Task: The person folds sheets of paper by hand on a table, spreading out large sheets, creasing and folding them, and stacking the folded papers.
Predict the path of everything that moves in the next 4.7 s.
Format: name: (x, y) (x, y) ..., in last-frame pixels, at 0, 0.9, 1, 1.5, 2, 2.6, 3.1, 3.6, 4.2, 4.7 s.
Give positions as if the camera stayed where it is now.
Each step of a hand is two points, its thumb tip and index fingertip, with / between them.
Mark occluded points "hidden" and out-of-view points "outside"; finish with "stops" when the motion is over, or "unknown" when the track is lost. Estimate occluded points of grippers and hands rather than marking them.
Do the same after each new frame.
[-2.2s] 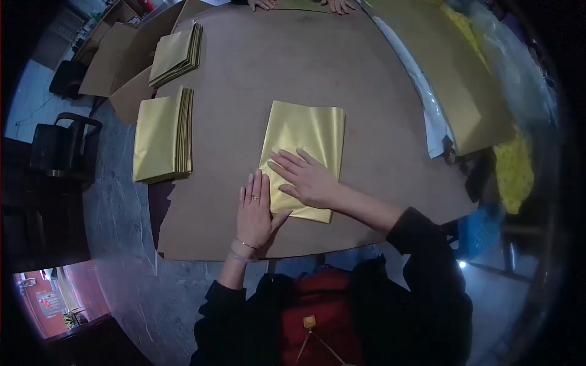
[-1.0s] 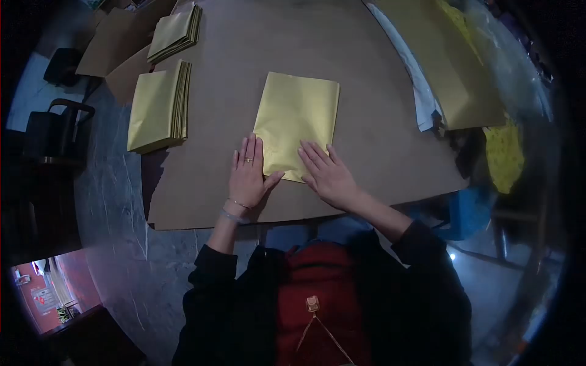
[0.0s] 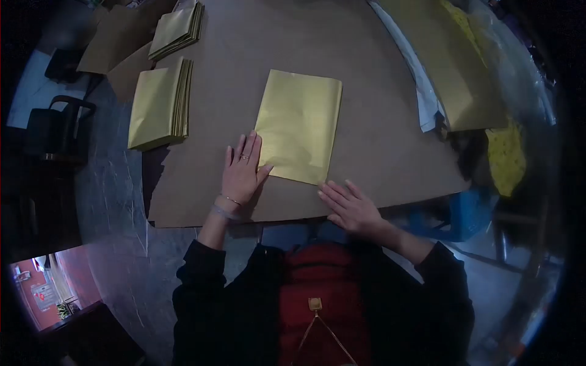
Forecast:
small folded gold paper: (299, 126) (308, 122) (312, 121) (378, 101) (320, 151) (314, 146) (311, 151) (287, 152) (140, 105) (144, 103)
left hand: (271, 167)/(257, 137) (323, 168)/(322, 149) (327, 164)/(325, 143) (312, 164)/(315, 139) (269, 190)/(268, 175) (277, 195)/(270, 176) (276, 195)/(270, 177) (268, 186)/(265, 167) (132, 136)/(130, 122) (130, 134)/(130, 119)
right hand: (330, 219)/(322, 192) (365, 204)/(357, 192) (364, 203)/(356, 191) (366, 200)/(354, 191) (370, 195)/(363, 193) (290, 149)/(289, 122) (358, 107)/(366, 89) (377, 161)/(379, 148) (372, 162)/(373, 146) (372, 163)/(373, 146)

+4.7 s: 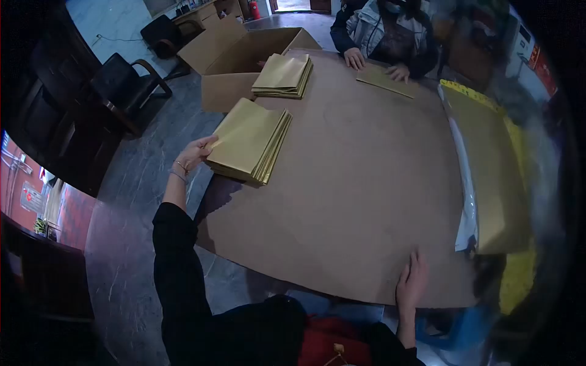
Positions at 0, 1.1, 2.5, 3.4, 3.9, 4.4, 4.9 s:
small folded gold paper: (245, 135) (238, 126) (233, 134) stops
large gold paper sheet: (492, 165) (492, 165) (494, 176) stops
left hand: (211, 150)/(216, 137) (266, 138)/(256, 134) (484, 238)/(484, 236) (488, 234)/(483, 234) (486, 235)/(483, 235) (486, 231)/(486, 228) (484, 234)/(482, 232)
right hand: (408, 267)/(414, 254) (406, 270)/(414, 257) (488, 250)/(490, 247) (485, 252)/(488, 247) (487, 249)/(492, 245) (486, 248)/(487, 246) (488, 250)/(498, 241)

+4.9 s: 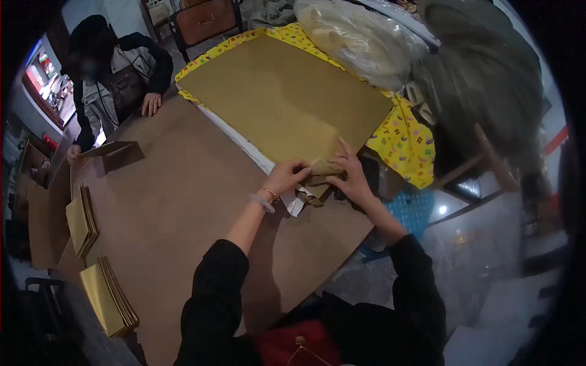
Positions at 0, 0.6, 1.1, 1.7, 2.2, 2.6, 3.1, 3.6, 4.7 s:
large gold paper sheet: (287, 99) (288, 98) (289, 97) (286, 99) (290, 93) (285, 132) (305, 350) (86, 228) (178, 223)
left hand: (309, 172)/(307, 171) (311, 170)/(306, 166) (312, 174)/(311, 163) (309, 175)/(310, 171) (297, 165)/(314, 153) (280, 236)/(306, 229) unknown
right hand: (329, 180)/(330, 162) (327, 181)/(328, 175) (327, 174)/(328, 173) (327, 169)/(330, 162) (340, 172)/(342, 158) (390, 174)/(390, 156) (518, 217)/(521, 201) unknown

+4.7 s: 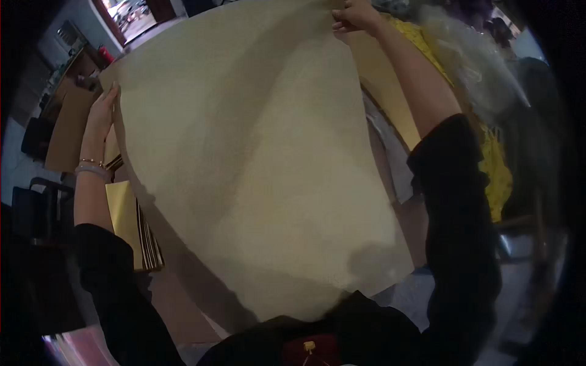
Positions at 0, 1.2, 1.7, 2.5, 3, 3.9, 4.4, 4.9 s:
large gold paper sheet: (261, 165) (290, 227) (304, 264) (303, 261) (302, 255) stops
left hand: (115, 82)/(120, 84) (177, 283)/(181, 270) (216, 326)/(218, 319) (238, 338)/(242, 331) (314, 322)/(311, 306) (315, 321)/(315, 309) stops
right hand: (330, 18)/(333, 20) (417, 191)/(412, 181) (414, 238)/(413, 231) (410, 241)/(409, 229) stops

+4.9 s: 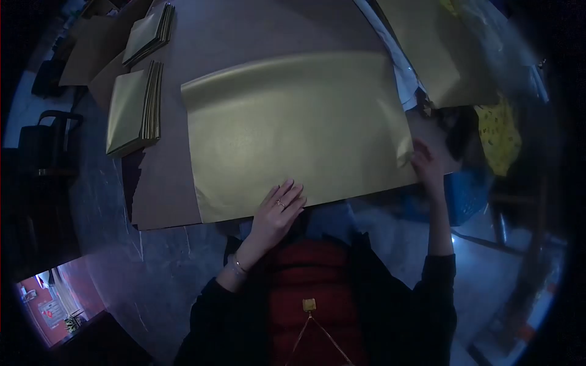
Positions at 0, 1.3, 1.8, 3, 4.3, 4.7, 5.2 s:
left hand: (299, 209)/(303, 198) (298, 211)/(300, 199) (296, 211)/(300, 199) (297, 209)/(298, 199) (268, 77)/(258, 61) (265, 78)/(258, 62) (255, 78)/(240, 64)
right hand: (411, 156)/(414, 139) (419, 153)/(416, 144) (420, 153)/(416, 146) (313, 193)/(301, 173) (295, 95)/(293, 76) (265, 78)/(262, 62) (323, 66)/(328, 52)

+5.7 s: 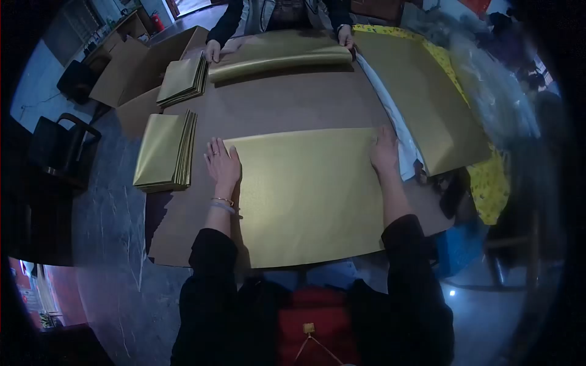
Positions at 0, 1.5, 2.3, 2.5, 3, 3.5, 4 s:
large gold paper sheet: (309, 197) (317, 193) (308, 164) (320, 161) (314, 190) (310, 199) (309, 194)
left hand: (231, 148)/(217, 139) (228, 141)/(219, 131) (295, 96)/(295, 87) (337, 167)/(329, 146) (303, 274)/(310, 258) (285, 281)/(293, 268) (286, 281)/(294, 268)
right hand: (372, 138)/(379, 127) (373, 133)/(378, 119) (388, 136)/(392, 144) (410, 147)/(414, 153) (391, 232)/(390, 242) (357, 219)/(350, 199) (349, 116)/(348, 102)

